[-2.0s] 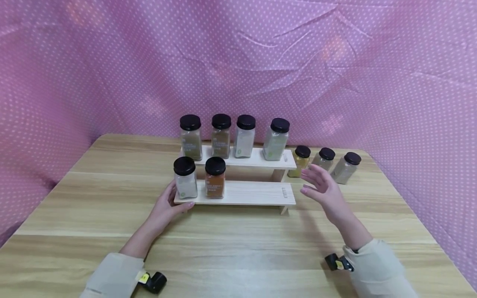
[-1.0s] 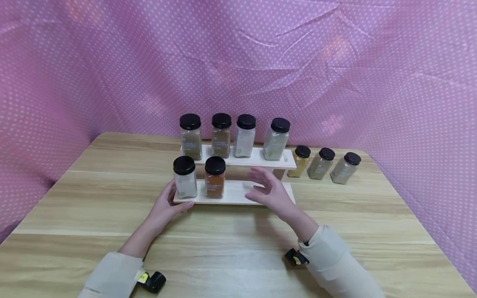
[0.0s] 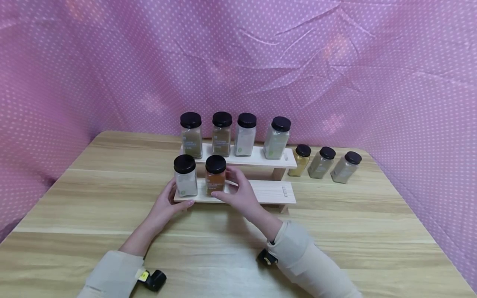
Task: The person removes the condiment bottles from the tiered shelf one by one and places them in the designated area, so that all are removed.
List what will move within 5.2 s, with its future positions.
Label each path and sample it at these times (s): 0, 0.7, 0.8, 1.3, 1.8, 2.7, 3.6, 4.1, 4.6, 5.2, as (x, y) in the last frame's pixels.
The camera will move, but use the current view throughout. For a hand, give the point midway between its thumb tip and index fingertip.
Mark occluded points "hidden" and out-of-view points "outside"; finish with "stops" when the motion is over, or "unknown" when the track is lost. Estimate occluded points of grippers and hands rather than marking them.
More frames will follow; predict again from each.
black-lidded jar of red-orange spice: (216, 175) (216, 175) (216, 175) (216, 176) (215, 178) (245, 182) (285, 183) (309, 180) (314, 177) (309, 176)
right hand: (216, 179) (210, 176) (209, 175) (209, 175) (208, 177) (238, 182) (277, 183) (302, 179) (308, 178) (302, 176)

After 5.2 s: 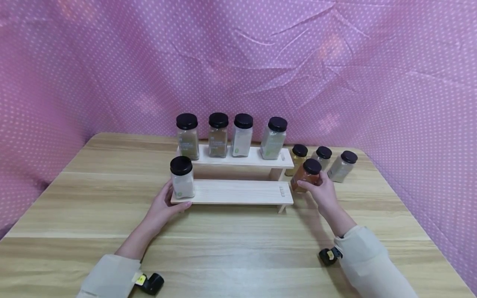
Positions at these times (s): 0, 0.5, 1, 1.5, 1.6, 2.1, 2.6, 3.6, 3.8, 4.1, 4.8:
right hand: (299, 176) (297, 176) (296, 176) (296, 176) (296, 177) (296, 175) (301, 167) (311, 158) (305, 160) (296, 163) (263, 173)

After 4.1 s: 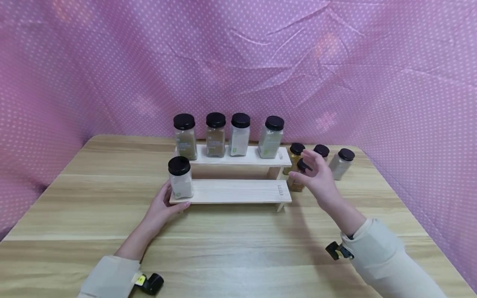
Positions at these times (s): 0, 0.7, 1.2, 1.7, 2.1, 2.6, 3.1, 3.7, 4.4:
right hand: (293, 162) (261, 172) (238, 176) (214, 179) (198, 183) (183, 181) (176, 179) stops

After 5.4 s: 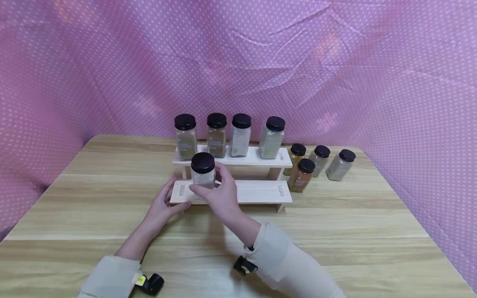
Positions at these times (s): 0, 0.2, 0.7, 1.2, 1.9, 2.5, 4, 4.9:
black-lidded jar of white seasoning: (203, 175) (207, 176) (224, 183) (244, 190) (280, 197) (306, 202) (328, 187) (325, 179)
right hand: (195, 175) (199, 176) (216, 182) (238, 189) (273, 197) (298, 204) (321, 187) (318, 179)

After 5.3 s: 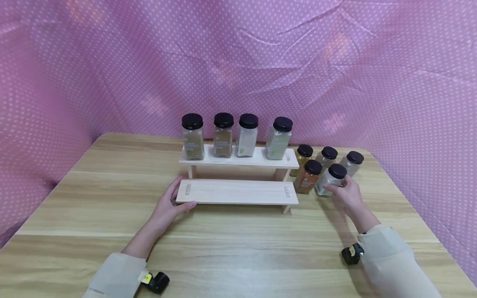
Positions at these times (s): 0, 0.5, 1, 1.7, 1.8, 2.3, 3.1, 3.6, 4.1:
right hand: (323, 179) (323, 178) (321, 177) (326, 173) (329, 171) (335, 163) (322, 146) (300, 138) (283, 137)

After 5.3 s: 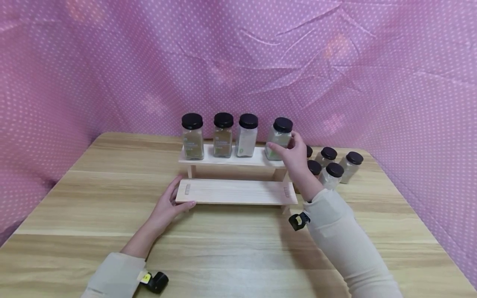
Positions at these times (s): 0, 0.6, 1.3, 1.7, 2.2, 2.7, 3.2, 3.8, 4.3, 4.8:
black-lidded jar of pale green seasoning: (279, 138) (283, 143) (289, 157) (295, 170) (304, 183) (321, 194) (340, 199) (354, 199) (358, 194) (357, 187)
right hand: (273, 137) (278, 140) (283, 155) (289, 170) (297, 182) (315, 191) (336, 199) (350, 198) (354, 191) (350, 185)

